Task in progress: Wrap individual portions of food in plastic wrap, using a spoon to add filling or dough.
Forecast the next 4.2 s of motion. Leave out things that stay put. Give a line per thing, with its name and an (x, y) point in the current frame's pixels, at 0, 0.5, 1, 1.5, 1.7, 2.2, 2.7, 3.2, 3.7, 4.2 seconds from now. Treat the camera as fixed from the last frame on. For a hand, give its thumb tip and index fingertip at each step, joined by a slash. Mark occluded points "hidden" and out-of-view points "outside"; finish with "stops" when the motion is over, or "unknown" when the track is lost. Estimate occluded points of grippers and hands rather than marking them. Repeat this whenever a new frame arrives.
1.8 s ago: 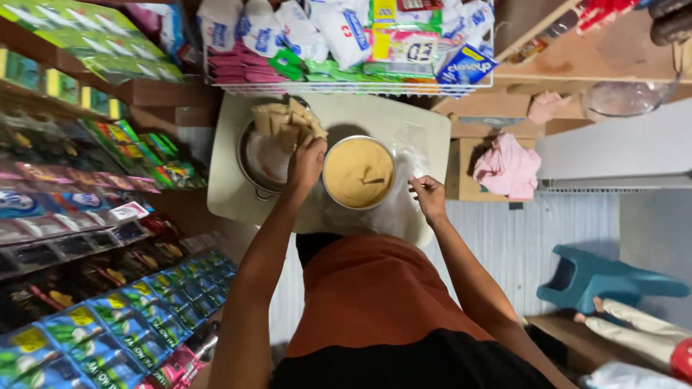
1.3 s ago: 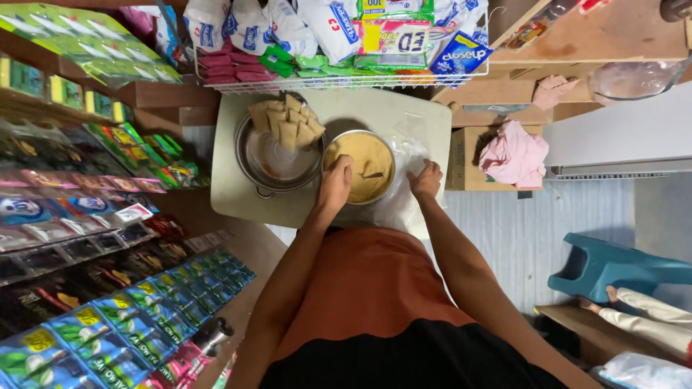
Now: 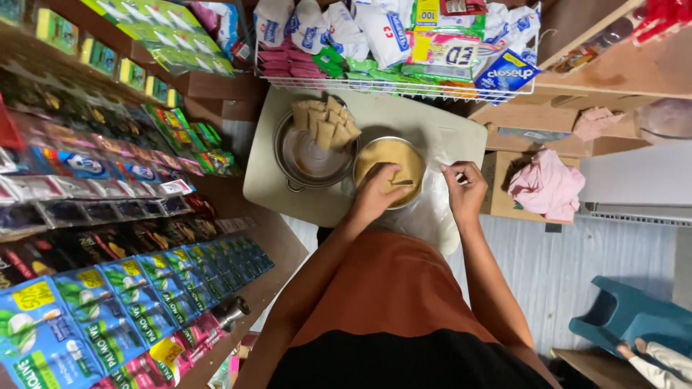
small clear plastic bag: (443, 165) (410, 164) (402, 162) (396, 165) (396, 162) (386, 162) (390, 163) (389, 165) (384, 167) (363, 160)
left hand: (405, 185)/(400, 167) (399, 171)/(398, 160) (385, 167)/(385, 162) (385, 174)/(382, 168) (380, 181)/(380, 173) (361, 182)/(360, 179) (387, 172)/(380, 164) (388, 175)/(377, 166) (377, 172)/(372, 166) (361, 167)/(352, 161)
right hand: (442, 168)/(449, 171) (427, 152)/(431, 172) (412, 177)/(424, 159) (404, 175)/(408, 166) (419, 161)/(423, 154) (417, 161)/(420, 154) (396, 173)/(405, 163) (396, 177)/(402, 166) (396, 175)/(396, 169) (403, 184)/(409, 164)

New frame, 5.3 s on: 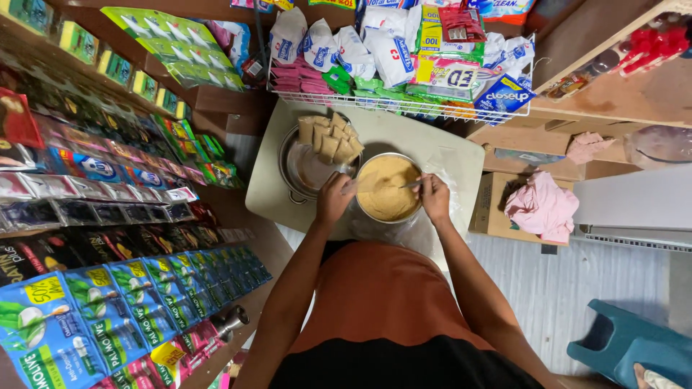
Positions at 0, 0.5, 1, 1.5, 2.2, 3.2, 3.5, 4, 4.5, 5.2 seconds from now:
metal spoon: (409, 185) (424, 170) (387, 179) (423, 161) (417, 193) (388, 181) (418, 163) (405, 193) (424, 170) (398, 169)
left hand: (355, 187)/(348, 184) (361, 183)/(353, 180) (375, 190)/(366, 176) (370, 190)/(362, 180) (365, 188)/(360, 179) (374, 190)/(367, 177) (371, 188)/(364, 177) (365, 189)/(358, 178) (365, 190)/(358, 178) (372, 188)/(364, 176)
right hand: (423, 173)/(417, 181) (454, 154)/(442, 164) (398, 180)/(393, 180) (462, 157)/(450, 161) (426, 183)/(421, 190) (398, 183)/(394, 179) (453, 156)/(443, 159) (407, 183)/(404, 188) (452, 157)/(440, 165) (426, 164)/(420, 165)

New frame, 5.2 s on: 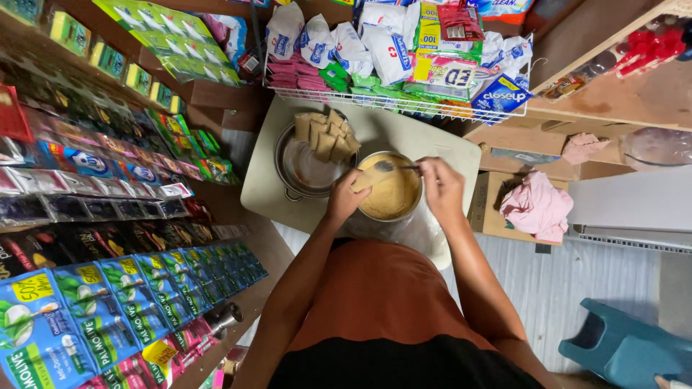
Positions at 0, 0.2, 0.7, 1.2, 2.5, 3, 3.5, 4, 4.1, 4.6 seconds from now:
metal spoon: (398, 168) (428, 156) (410, 192) (427, 166) (423, 154) (404, 187) (428, 161) (391, 175) (392, 172) (404, 169)
right hand: (425, 163)/(420, 164) (469, 150)/(455, 155) (411, 187)/(409, 192) (456, 154)/(443, 163) (460, 147)/(446, 152) (415, 175)/(408, 183) (460, 146)/(447, 154) (399, 185)/(396, 178) (416, 173)/(412, 169) (427, 163)/(419, 167)

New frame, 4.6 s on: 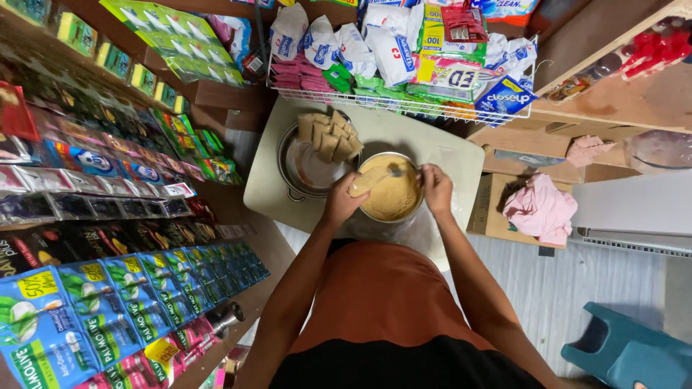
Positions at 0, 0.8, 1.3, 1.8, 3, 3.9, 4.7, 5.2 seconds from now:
metal spoon: (404, 171) (430, 165) (392, 174) (415, 163) (403, 196) (429, 158) (409, 169) (412, 162)
right hand: (427, 165)/(419, 168) (462, 150)/(450, 158) (411, 168)/(405, 171) (453, 155)/(443, 160) (408, 184)/(406, 193) (465, 141)/(449, 150) (435, 153)/(424, 161) (445, 159)/(437, 161)

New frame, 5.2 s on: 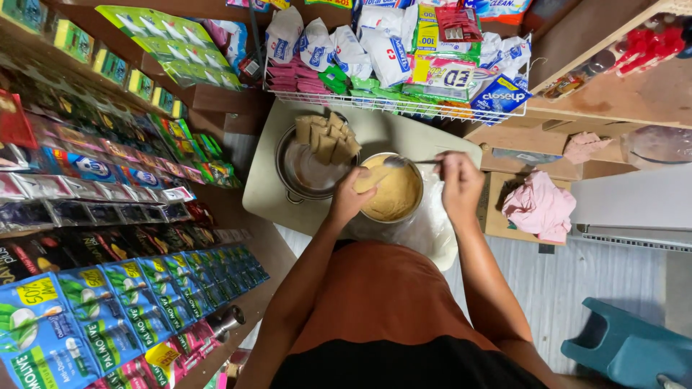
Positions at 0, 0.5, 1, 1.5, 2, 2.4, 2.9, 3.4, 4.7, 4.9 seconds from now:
metal spoon: (411, 162) (395, 162) (401, 183) (428, 161) (384, 178) (426, 152) (401, 193) (427, 168) (398, 168) (397, 169)
right hand: (444, 158)/(436, 160) (407, 162)/(403, 162) (412, 169)/(405, 179) (460, 142)/(446, 152) (401, 178)/(398, 174) (462, 145)/(449, 150) (407, 183)/(403, 190) (456, 155)/(442, 164) (415, 156)/(408, 162) (416, 155)/(408, 162)

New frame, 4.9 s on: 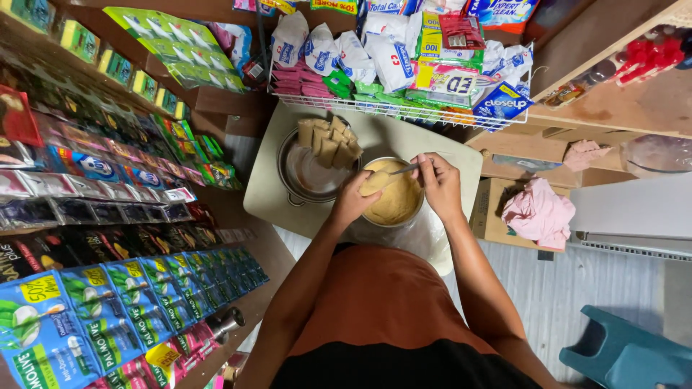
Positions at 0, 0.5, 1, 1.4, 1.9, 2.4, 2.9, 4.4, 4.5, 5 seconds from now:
metal spoon: (400, 171) (394, 173) (399, 174) (415, 168) (408, 177) (401, 195) hidden hidden hidden hidden
small clear plastic bag: (373, 184) (373, 184) (371, 186) (372, 182) (368, 175) (371, 173) (381, 174) (383, 186) (387, 191) (403, 184)
left hand: (382, 191)/(372, 176) (382, 190)/(373, 175) (379, 193)/(373, 175) (379, 191)/(372, 175) (374, 182)/(364, 171) (379, 180)/(368, 168) (396, 187)/(382, 159) (375, 149)/(386, 147) (388, 152)/(398, 152) (403, 204)/(403, 172)
right hand: (420, 157)/(411, 164) (418, 161)/(411, 165) (424, 153)/(414, 165) (449, 147)/(437, 158) (418, 177)/(413, 173) (404, 196)/(416, 181) (395, 165)/(387, 157) (381, 205)/(372, 190) (382, 195)/(376, 182) (418, 167)/(402, 164)

